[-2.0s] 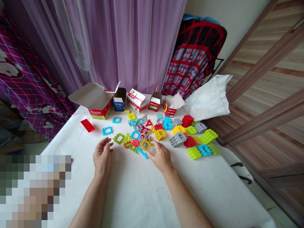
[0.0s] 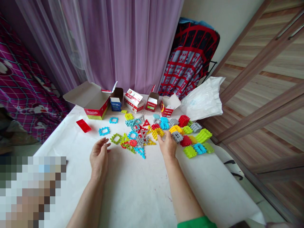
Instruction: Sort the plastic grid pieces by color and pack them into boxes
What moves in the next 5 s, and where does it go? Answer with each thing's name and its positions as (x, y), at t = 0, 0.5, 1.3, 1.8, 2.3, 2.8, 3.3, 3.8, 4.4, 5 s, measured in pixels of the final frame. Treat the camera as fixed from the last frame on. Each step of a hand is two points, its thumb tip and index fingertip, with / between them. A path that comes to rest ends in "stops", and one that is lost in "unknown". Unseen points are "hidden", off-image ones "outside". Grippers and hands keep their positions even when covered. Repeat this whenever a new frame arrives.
left hand: (107, 143)/(106, 138) (107, 144)/(106, 139) (110, 143)/(109, 139) (113, 150)/(114, 147) (127, 169)/(126, 160) (129, 173)/(129, 162) (130, 170)/(131, 160) (130, 154)/(130, 145) (132, 130)/(131, 123) (136, 133)/(136, 127)
right hand: (159, 135)/(164, 132) (159, 135)/(163, 133) (155, 152)/(153, 153) (154, 154)/(151, 155) (152, 157)/(150, 158) (150, 159)/(149, 159) (147, 152)/(145, 151) (145, 146)/(143, 146) (149, 144)/(145, 145) (149, 144)/(145, 146)

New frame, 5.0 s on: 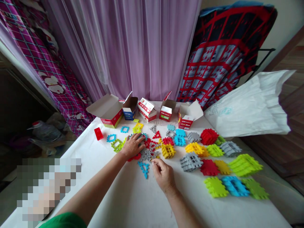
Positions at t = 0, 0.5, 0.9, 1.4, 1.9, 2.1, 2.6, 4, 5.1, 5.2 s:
lime green square grid piece: (137, 130) (134, 137) stops
red round gear piece: (137, 156) (131, 171) stops
red round gear piece: (129, 158) (122, 176) stops
left hand: (144, 145)/(145, 138) (136, 146)/(137, 142) (136, 149)/(136, 141) (124, 153)/(125, 146) (119, 152)/(120, 148) (115, 152)/(117, 147) (110, 150)/(112, 146) stops
right hand: (154, 162)/(150, 163) (156, 162)/(152, 161) (159, 163)/(157, 157) (148, 168)/(145, 159) (153, 170)/(146, 163) (155, 168)/(148, 161) (142, 155)/(141, 152) (154, 164)/(151, 159) (155, 168)/(153, 158) (156, 168)/(152, 159)

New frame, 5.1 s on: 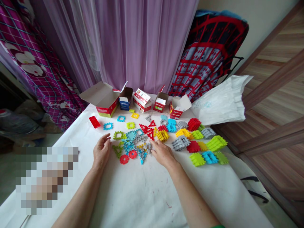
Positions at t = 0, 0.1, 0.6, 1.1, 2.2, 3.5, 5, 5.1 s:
gray triangle grid piece: (149, 148) (149, 148) (157, 148) hidden (157, 148) hidden hidden hidden
gray triangle grid piece: hidden hidden (140, 152) (140, 152) (154, 161) (157, 148) stops
gray triangle grid piece: (149, 118) (149, 118) (149, 118) (149, 118) (149, 118) (149, 118) (144, 117) (141, 123)
right hand: (152, 150)/(150, 143) (153, 150)/(149, 144) (161, 150)/(162, 148) (155, 150)/(154, 149) (161, 159)/(155, 158) (159, 149)/(159, 149) (143, 120)/(144, 120) (139, 123)/(142, 123)

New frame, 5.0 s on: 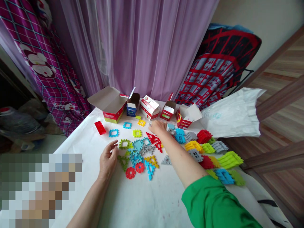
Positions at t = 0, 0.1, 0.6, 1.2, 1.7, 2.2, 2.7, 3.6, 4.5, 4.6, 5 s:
gray triangle grid piece: (152, 125) (148, 132) (156, 143) (167, 160) (167, 160) (167, 162) hidden hidden hidden hidden hidden
gray triangle grid piece: hidden hidden hidden (146, 150) (146, 150) (146, 150) (146, 150) (145, 160) (167, 160) (167, 160) hidden
right hand: (151, 129)/(152, 128) (147, 132)/(150, 131) (148, 142)/(144, 141) (172, 161)/(171, 161) (172, 162)/(170, 163) (170, 162)/(169, 161) (150, 151)/(148, 146) (146, 165)/(145, 163) (172, 163)/(171, 163) (172, 163)/(172, 163) (164, 157)/(164, 159)

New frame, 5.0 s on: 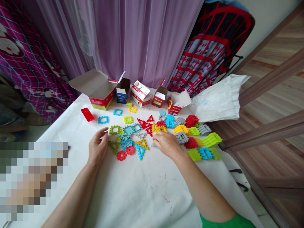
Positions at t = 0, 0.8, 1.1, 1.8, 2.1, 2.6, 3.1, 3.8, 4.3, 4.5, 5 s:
gray triangle grid piece: (142, 135) (137, 157) (136, 161) (158, 142) stops
left hand: (107, 134)/(108, 129) (107, 134)/(108, 129) (107, 134)/(108, 129) (107, 134)/(108, 129) (107, 134)/(108, 129) (107, 134)/(108, 129) (118, 137)/(117, 131) (118, 142)/(117, 140) (117, 146)/(115, 141) (125, 148)/(125, 145) (127, 138)/(125, 141)
right hand: (154, 140)/(153, 142) (141, 141)/(141, 144) (138, 156)/(135, 156) (164, 143)/(163, 142) (160, 144)/(159, 143) (149, 147)/(147, 150) (141, 157)/(139, 160) (143, 153)/(141, 155) (143, 153)/(140, 154) (143, 153)/(140, 154) (141, 153)/(142, 143)

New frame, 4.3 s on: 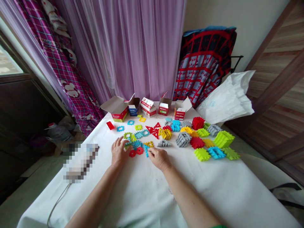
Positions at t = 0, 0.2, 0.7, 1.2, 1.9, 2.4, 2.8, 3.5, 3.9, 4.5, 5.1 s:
light blue square grid piece: hidden hidden (139, 144) (146, 143) (184, 137) (205, 131) (202, 141) (229, 161) (227, 161) stops
left hand: (130, 146)/(128, 142) (135, 147)/(135, 145) (135, 136)/(135, 141) (141, 139)/(140, 143) (127, 134)/(131, 138) (119, 134)/(124, 136) (120, 134)/(124, 137) (121, 136)/(125, 137) unknown
right hand: (150, 151)/(148, 153) (150, 151)/(148, 153) (148, 151)/(148, 142) (147, 149)/(148, 138) (184, 144)/(191, 138) (202, 135)/(210, 132) (200, 145)/(208, 142) (222, 155)/(228, 153) (220, 155)/(226, 152) stops

